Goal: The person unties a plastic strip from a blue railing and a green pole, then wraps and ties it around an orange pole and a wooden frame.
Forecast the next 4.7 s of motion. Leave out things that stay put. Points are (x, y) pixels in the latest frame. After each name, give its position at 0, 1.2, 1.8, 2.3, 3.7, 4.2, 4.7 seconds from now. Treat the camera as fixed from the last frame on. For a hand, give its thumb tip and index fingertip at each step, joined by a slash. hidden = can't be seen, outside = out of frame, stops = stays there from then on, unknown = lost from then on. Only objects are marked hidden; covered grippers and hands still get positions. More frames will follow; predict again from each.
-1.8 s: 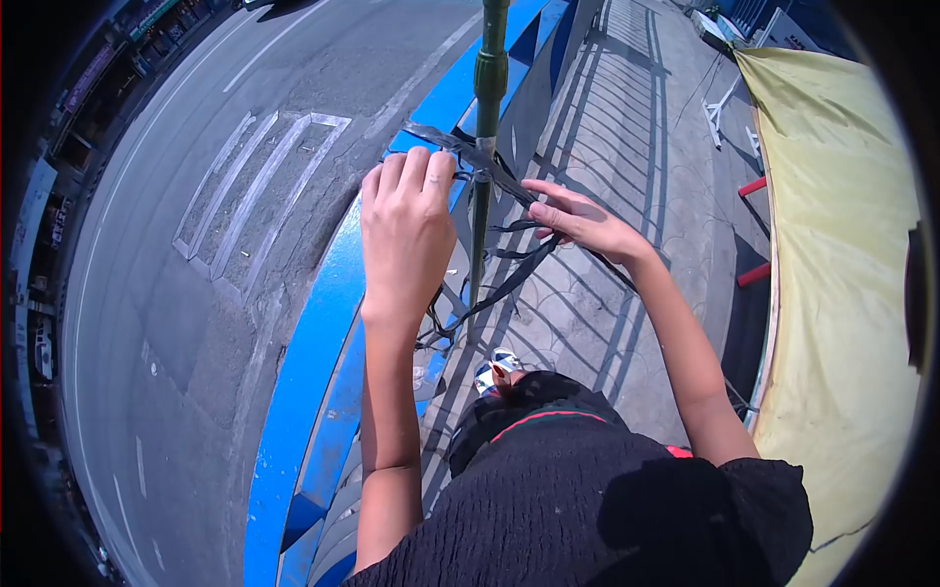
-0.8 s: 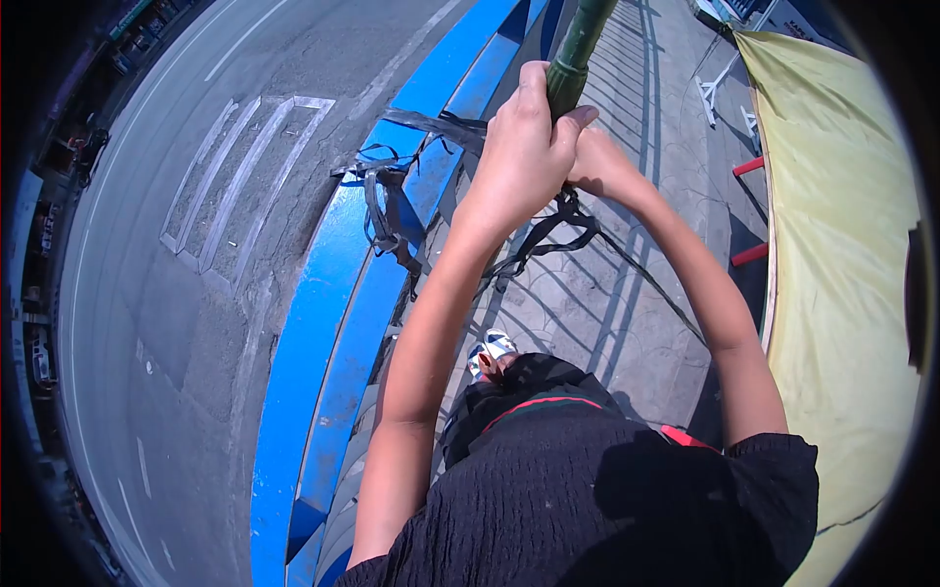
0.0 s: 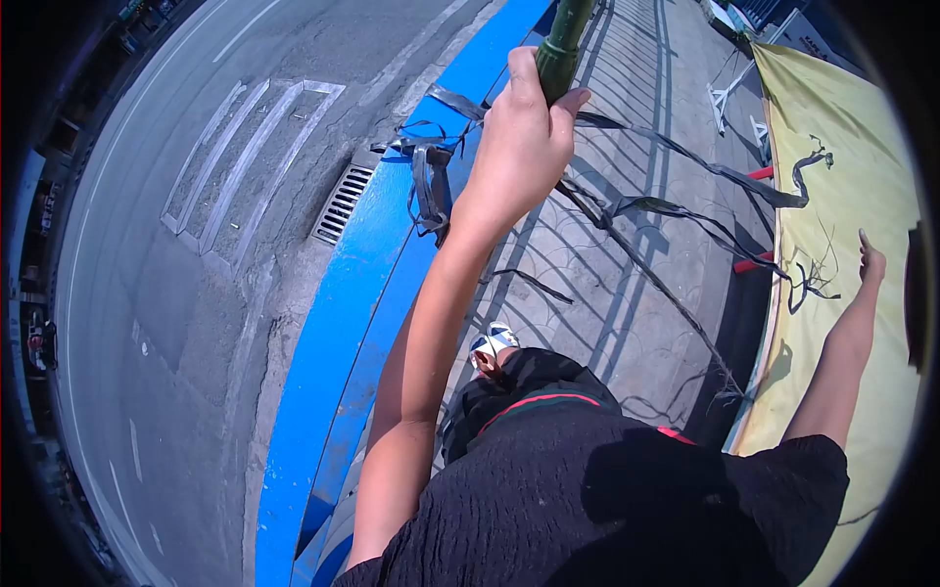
green pole: (552, 88) (686, 172) (686, 189) (684, 184) (715, 227) (741, 275) (754, 298)
orange pole: hidden hidden hidden hidden (625, 378) (759, 377) (845, 360)
long black plastic strip: (654, 208) (605, 469) (668, 432) stops
knotted black plastic strip: (617, 126) (423, 214) (501, 206) (538, 180) (607, 302) stops
left hand: (571, 100)/(540, 75) (739, 154)/(725, 140) (746, 166)/(732, 142) (738, 159)/(723, 134) (762, 217)/(758, 206) (776, 269)/(775, 264) (785, 305)/(782, 296)
right hand: (860, 233)/(864, 253) (707, 564)/(704, 561) (531, 289)/(539, 240) (591, 298)/(590, 295) (631, 357)/(630, 362) (738, 360)/(735, 366) (816, 369)/(808, 370)

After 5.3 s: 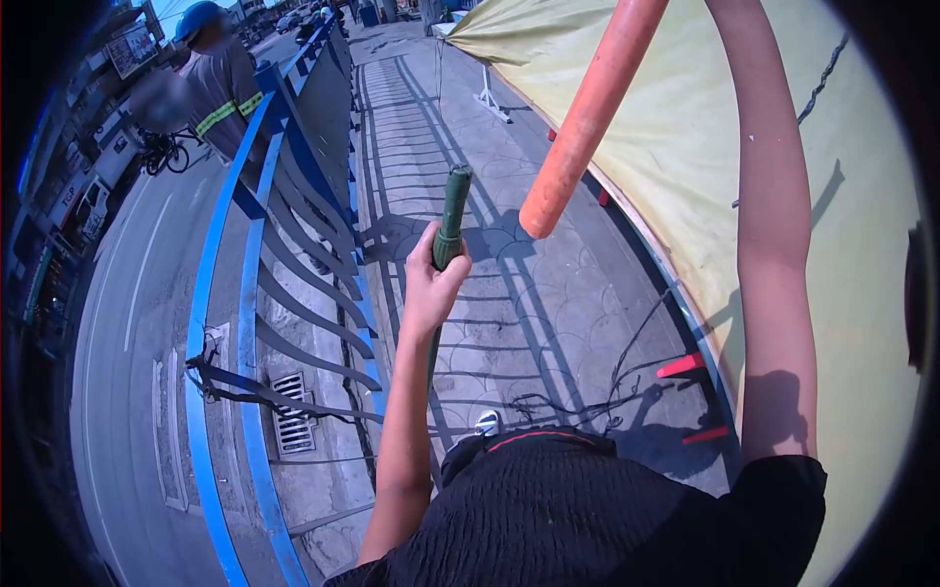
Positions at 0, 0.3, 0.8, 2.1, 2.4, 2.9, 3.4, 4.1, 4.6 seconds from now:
green pole: (442, 279) (450, 278) (450, 268) (474, 325) (489, 320) (530, 328) (558, 336) (503, 319) (497, 296)
orange pole: (614, 66) (552, 37) (502, 31) (636, 50) (686, 80) (705, 154) (707, 217) (618, 186) (611, 149)
left hand: (466, 259)/(460, 253) (475, 268)/(466, 239) (472, 256)/(460, 233) (594, 218)/(582, 197) (596, 262)/(593, 234) (631, 286)/(637, 255) (643, 268)/(651, 289) (553, 232)/(574, 274) (550, 232)/(566, 246)

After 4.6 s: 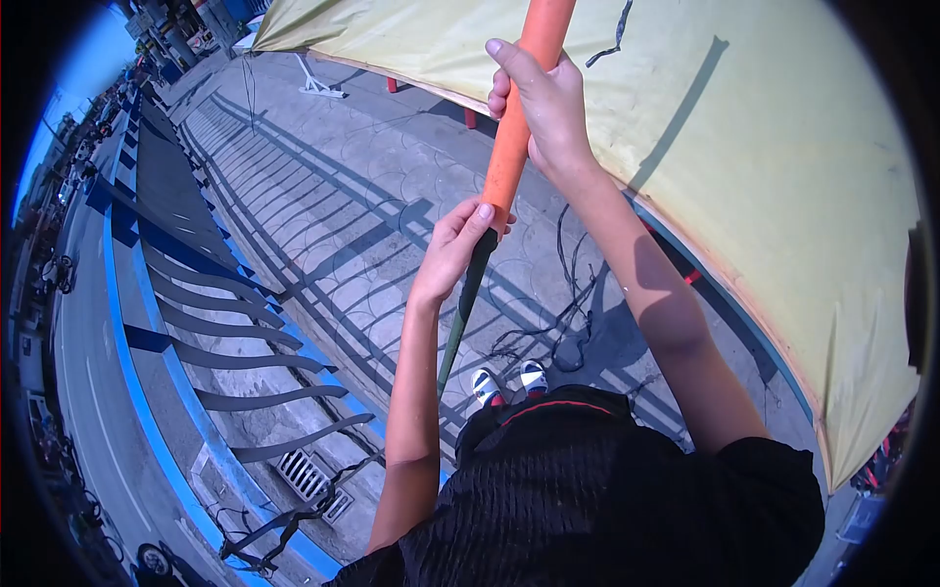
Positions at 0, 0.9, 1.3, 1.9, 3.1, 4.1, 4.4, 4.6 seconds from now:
green pole: (466, 301) (486, 277) (495, 275) (453, 328) (550, 330) (541, 260) (590, 297) (620, 321)
orange pole: (529, 81) outside (331, 46) (186, 83) outside (558, 2) (562, 12) outside
yellow tarp with wooden frame: (690, 125) (690, 125) (690, 125) (689, 71) hidden (709, 36) (671, 31) (681, 23)
left hand: (490, 203)/(508, 206) (442, 181)/(434, 185) (425, 189)/(408, 200) (366, 244)/(357, 242) (580, 228)/(563, 206) (551, 189)/(541, 190) (535, 191)/(523, 188) (561, 149)/(548, 145)
right hand: (491, 45)/(509, 56) (630, 248)/(627, 249) (647, 225)/(651, 220) (709, 177)/(705, 164) (772, 53)/(762, 45) (703, 140)/(689, 134) (690, 159)/(681, 152) (701, 144)/(692, 133)

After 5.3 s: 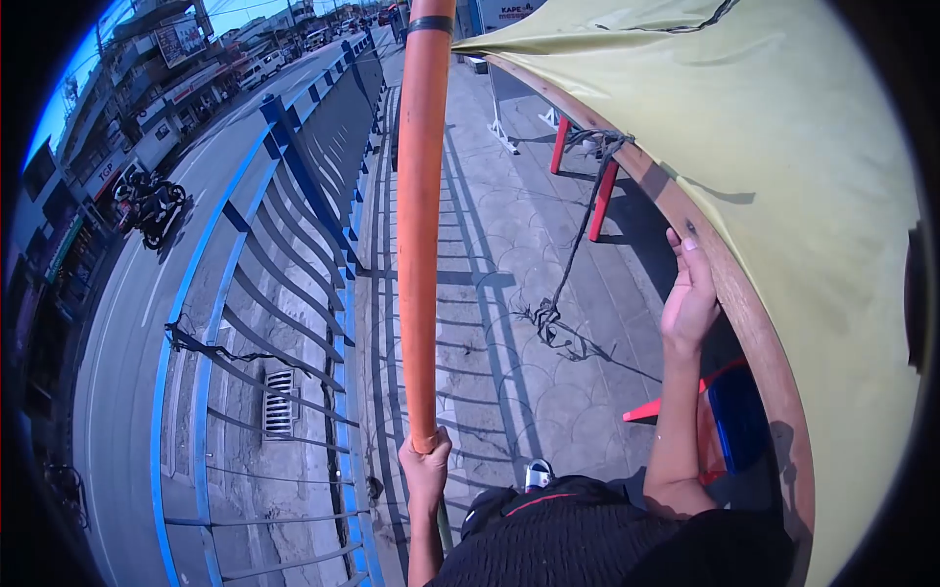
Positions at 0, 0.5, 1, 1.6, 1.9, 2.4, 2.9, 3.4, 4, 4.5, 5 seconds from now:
green pole: (444, 528) hidden hidden hidden hidden hidden (428, 574) (435, 563) hidden hidden hidden
orange pole: (420, 183) (486, 319) (519, 365) (544, 376) (529, 375) (522, 380) (514, 369) (533, 365) (504, 406) (487, 393) (511, 379)
yellow tarp with wooden frame: (764, 147) (829, 89) hidden hidden hidden (852, 85) (844, 102) (822, 113) (810, 84) (816, 103) (817, 139)
left hand: (446, 434)/(440, 438) (433, 543)/(427, 541) (443, 570)/(438, 567) (442, 570)/(438, 567) (435, 572)/(431, 568) (429, 574)/(426, 571) (444, 550)/(444, 548) (467, 532)/(462, 530) (442, 565)/(441, 565) (428, 570)/(426, 565) (430, 568)/(425, 566)
right hand: (694, 241)/(708, 214) (658, 154)/(664, 128) (630, 92)/(630, 72) (612, 90)/(615, 72) (612, 86)/(611, 75) (615, 122)/(613, 107) (631, 162)/(633, 139) (649, 155)/(639, 139) (610, 148)/(603, 135) (600, 167)/(597, 152) (576, 185)/(581, 171)

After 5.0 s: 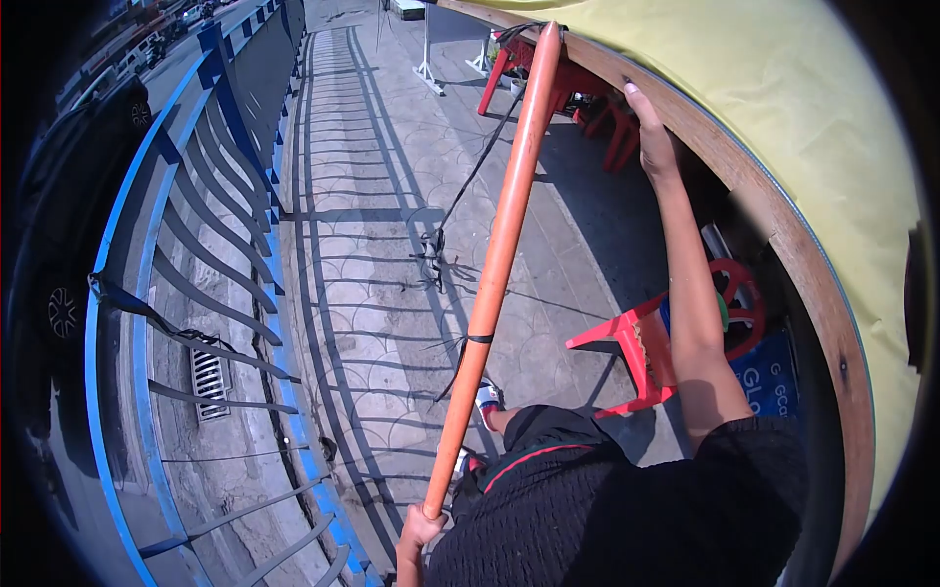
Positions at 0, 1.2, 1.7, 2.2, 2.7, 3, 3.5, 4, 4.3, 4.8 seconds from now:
orange pole: (491, 293) (488, 249) (497, 253) (554, 198) (553, 203) (550, 212) (560, 184) (551, 176) (547, 184) (535, 188)
long black plastic strip: (470, 179) (470, 179) (470, 179) (568, 22) (565, 89) (564, 102) (600, 42) (618, 35) (602, 45) (615, 38)
yellow tarp with wooden frame: (786, 103) (774, 73) (733, 88) (744, 113) (720, 157) (714, 166) (734, 159) (732, 148) (733, 155) (732, 160)
left hand: (443, 517)/(436, 517) (435, 483)/(432, 481) (432, 497)/(436, 479) (561, 45)/(553, 44) (563, 63)/(561, 74) (573, 85)/(573, 94) (595, 40)/(584, 44) (587, 42)/(590, 35) (584, 39)/(585, 37) (562, 34)/(550, 32)
right hand: (630, 85)/(623, 78) (602, 40)/(598, 36) (540, 50)/(525, 52) (588, 81)/(575, 78) (578, 109)/(563, 107) (579, 118)/(562, 120) (590, 115)/(548, 114) (589, 112)/(543, 109) (583, 110)/(543, 112) (558, 106)/(534, 109)

